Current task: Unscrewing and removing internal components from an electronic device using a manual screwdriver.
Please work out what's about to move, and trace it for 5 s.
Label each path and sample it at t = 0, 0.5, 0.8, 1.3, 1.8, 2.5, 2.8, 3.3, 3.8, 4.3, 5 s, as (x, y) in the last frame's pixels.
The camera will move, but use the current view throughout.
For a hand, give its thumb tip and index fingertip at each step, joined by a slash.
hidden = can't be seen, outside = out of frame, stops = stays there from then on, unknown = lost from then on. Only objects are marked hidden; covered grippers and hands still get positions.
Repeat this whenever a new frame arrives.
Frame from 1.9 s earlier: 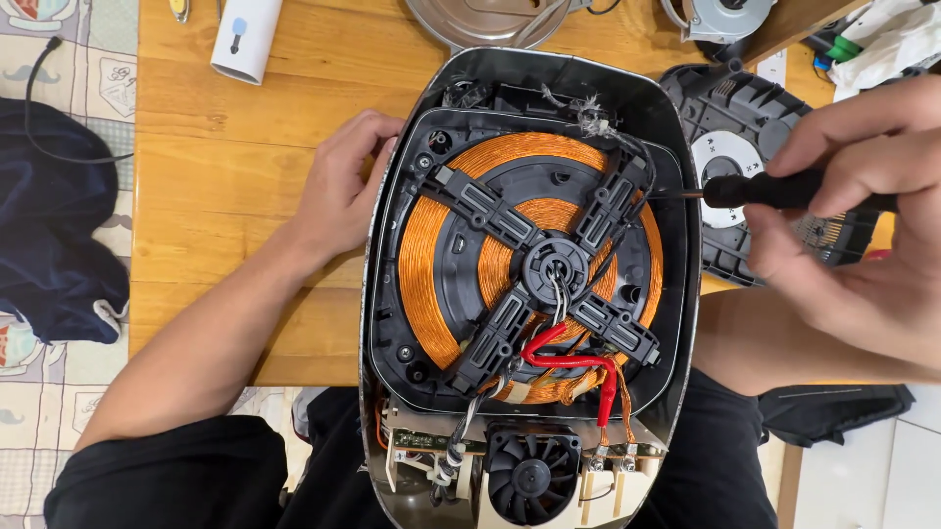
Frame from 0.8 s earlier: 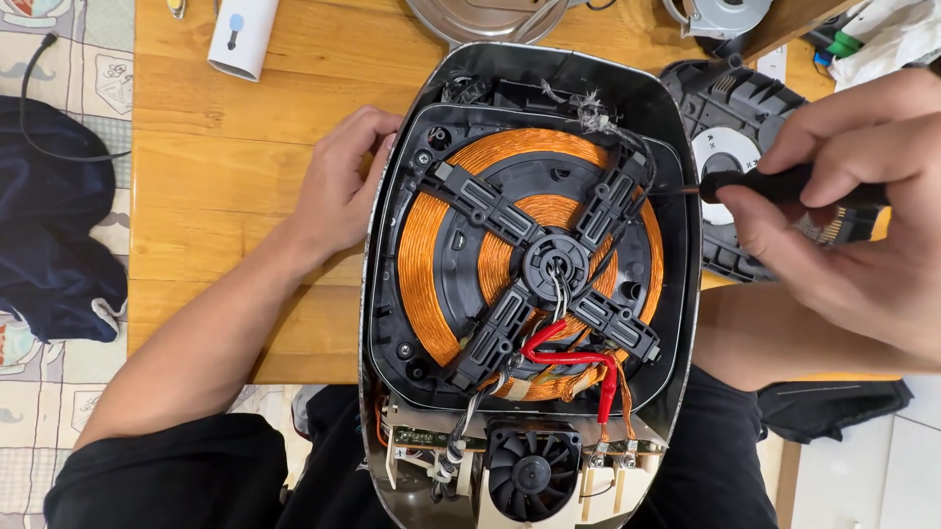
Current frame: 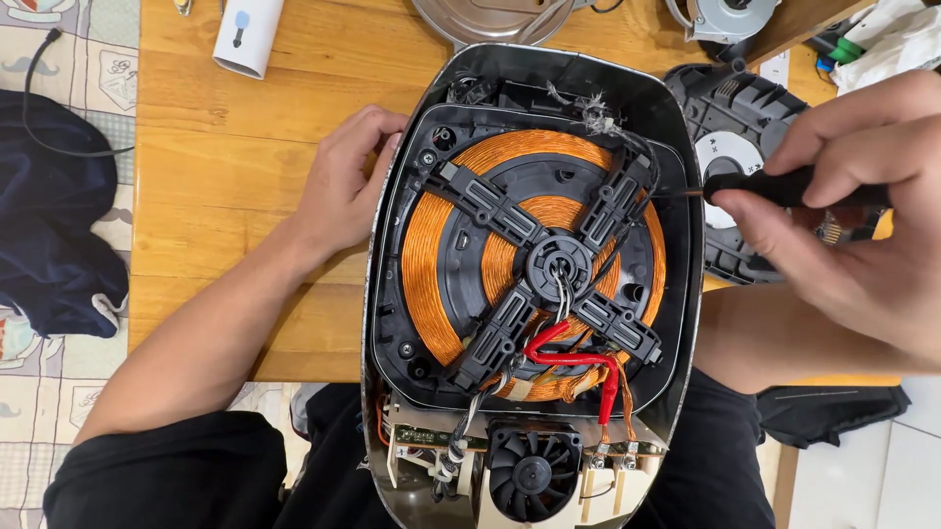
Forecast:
black-handled screwdriver: (767, 188) (771, 187) (776, 186) (768, 170) (772, 185) (758, 173) (746, 173) (761, 189) stops
opened rice cooker body with copper coil: (531, 288) (531, 287) (533, 285) (490, 277) (496, 285) (500, 284) (501, 285) (510, 290) (518, 288) stops
left hand: (404, 136)/(422, 140) (404, 135)/(424, 137) (409, 137)/(421, 137) (415, 136)/(415, 137) (400, 137)/(404, 137) (399, 138)/(408, 134) (400, 143)/(413, 137) (399, 146)/(413, 132) (406, 149)/(403, 156) stops
right hand: (727, 206)/(823, 184) (760, 196)/(827, 204) (768, 200)/(838, 241) (769, 177)/(821, 193) (754, 166)/(817, 189) (743, 165)/(812, 199) (774, 164)/(794, 187) (732, 195)/(819, 202) (708, 197)/(808, 194) (716, 188)/(812, 204) (710, 199)/(812, 212)

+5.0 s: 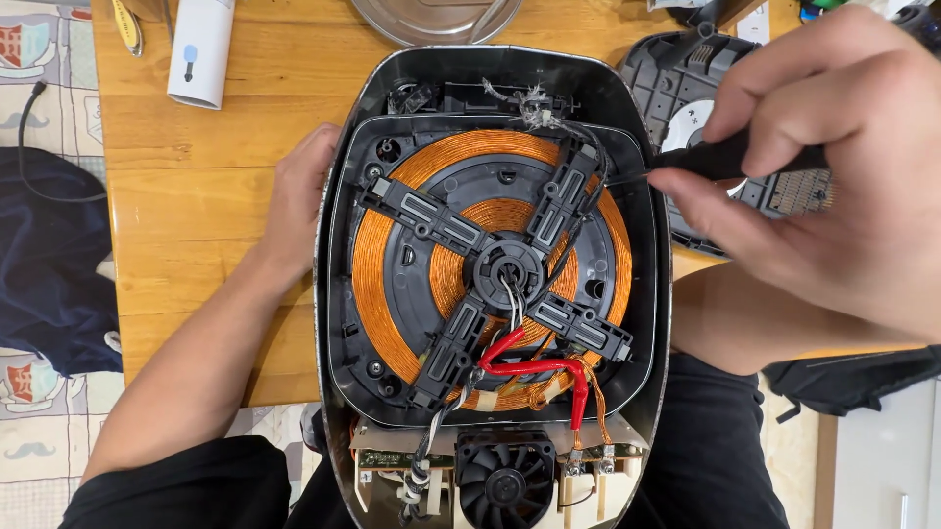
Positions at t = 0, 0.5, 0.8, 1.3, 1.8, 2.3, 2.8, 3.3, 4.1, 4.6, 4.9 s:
black-handled screwdriver: (709, 159) (712, 153) (712, 150) (702, 148) (704, 146) (703, 146) (707, 147) (720, 140) (725, 138) (723, 141) (717, 143)
left hand: (357, 162)/(358, 170) (358, 163)/(361, 164) (363, 162)/(364, 165) (360, 159)/(366, 157) (362, 163)/(367, 156) (360, 160)/(371, 147) (360, 162)/(369, 151) (361, 161)/(371, 149) (359, 163)/(356, 173) (362, 164)/(366, 159) (365, 167)/(370, 155)
right hand: (660, 182)/(765, 185) (673, 169)/(757, 158) (665, 161)/(755, 142) (677, 175)/(751, 181) (655, 168)/(759, 166) (668, 163)/(753, 175) (675, 169)/(764, 149) (660, 152)/(770, 135) (679, 155)/(802, 108) (684, 167)/(787, 140) (672, 169)/(778, 156)

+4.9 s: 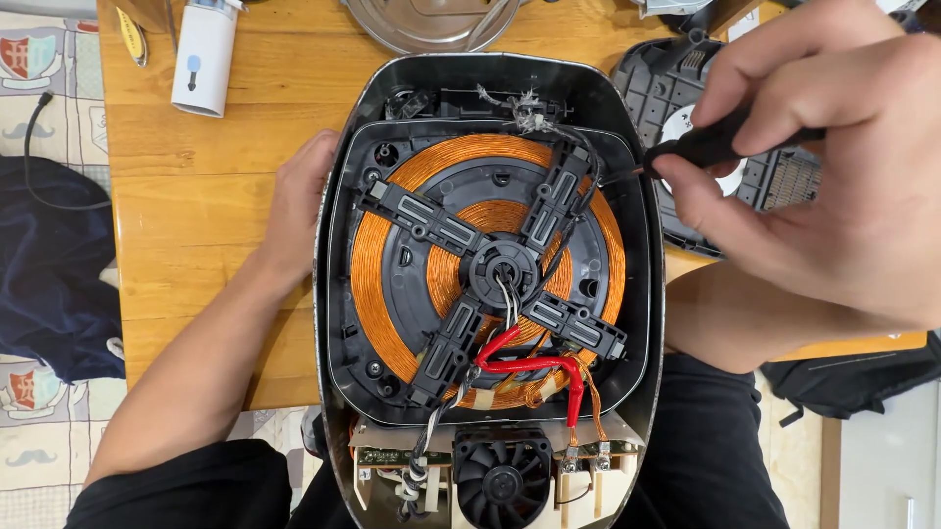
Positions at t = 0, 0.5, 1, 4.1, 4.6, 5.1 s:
black-handled screwdriver: (706, 145) (701, 143) (709, 144) hidden (729, 331) (765, 362)
left hand: (365, 172)/(370, 160) (362, 167)/(355, 180) (359, 167)/(359, 173) (580, 319)/(585, 340) (589, 325)/(591, 394) (617, 346)/(610, 348)
right hand: (663, 172)/(764, 158) (671, 166)/(744, 171) (648, 185)/(767, 174) unknown

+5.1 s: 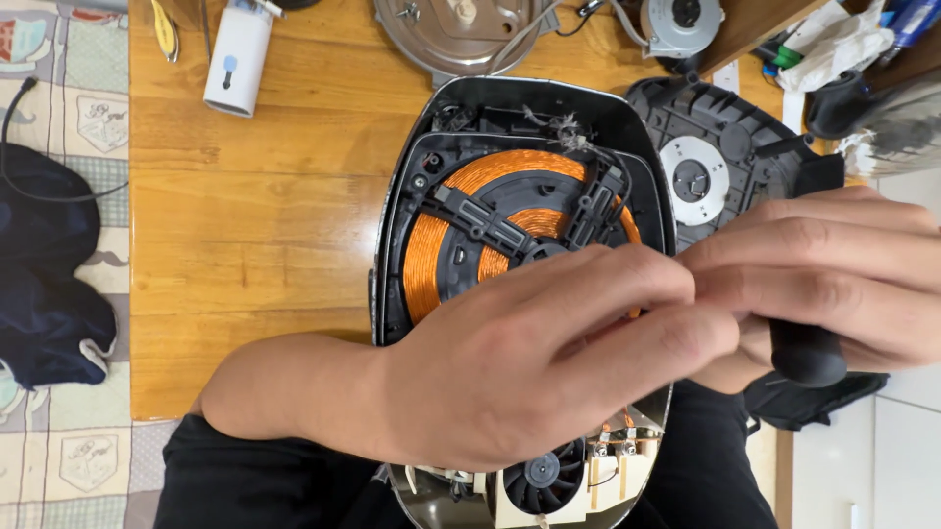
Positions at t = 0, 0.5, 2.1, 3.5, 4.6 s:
black-handled screwdriver: (803, 350) (747, 168) (911, 387) (746, 360) (734, 433)
opened rice cooker body with copper coil: (522, 304) (522, 304) (526, 304) (524, 296) (506, 294)
left hand: (707, 331)/(706, 332) (617, 340)/(643, 331) (593, 362)/(646, 344) (607, 366)/(633, 310) (400, 205)/(412, 176)
right hand: (707, 323)/(692, 285) (734, 175)/(752, 188) (939, 449)/(929, 412) (747, 382)/(763, 402) (853, 515)/(765, 449)

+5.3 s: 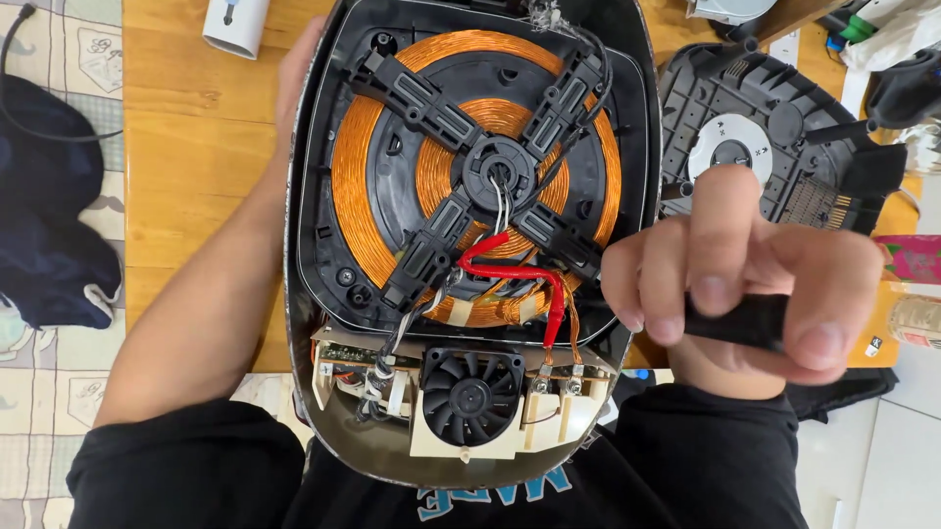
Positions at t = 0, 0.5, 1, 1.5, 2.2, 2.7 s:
black-handled screwdriver: (732, 317) (753, 334) (751, 331) (749, 327) (752, 328) (756, 331)
right hand: (821, 355)/(819, 364) (813, 350)/(822, 376) (825, 358)/(825, 381) (834, 350)/(821, 378) (847, 371)/(847, 375) (840, 347)/(839, 370)

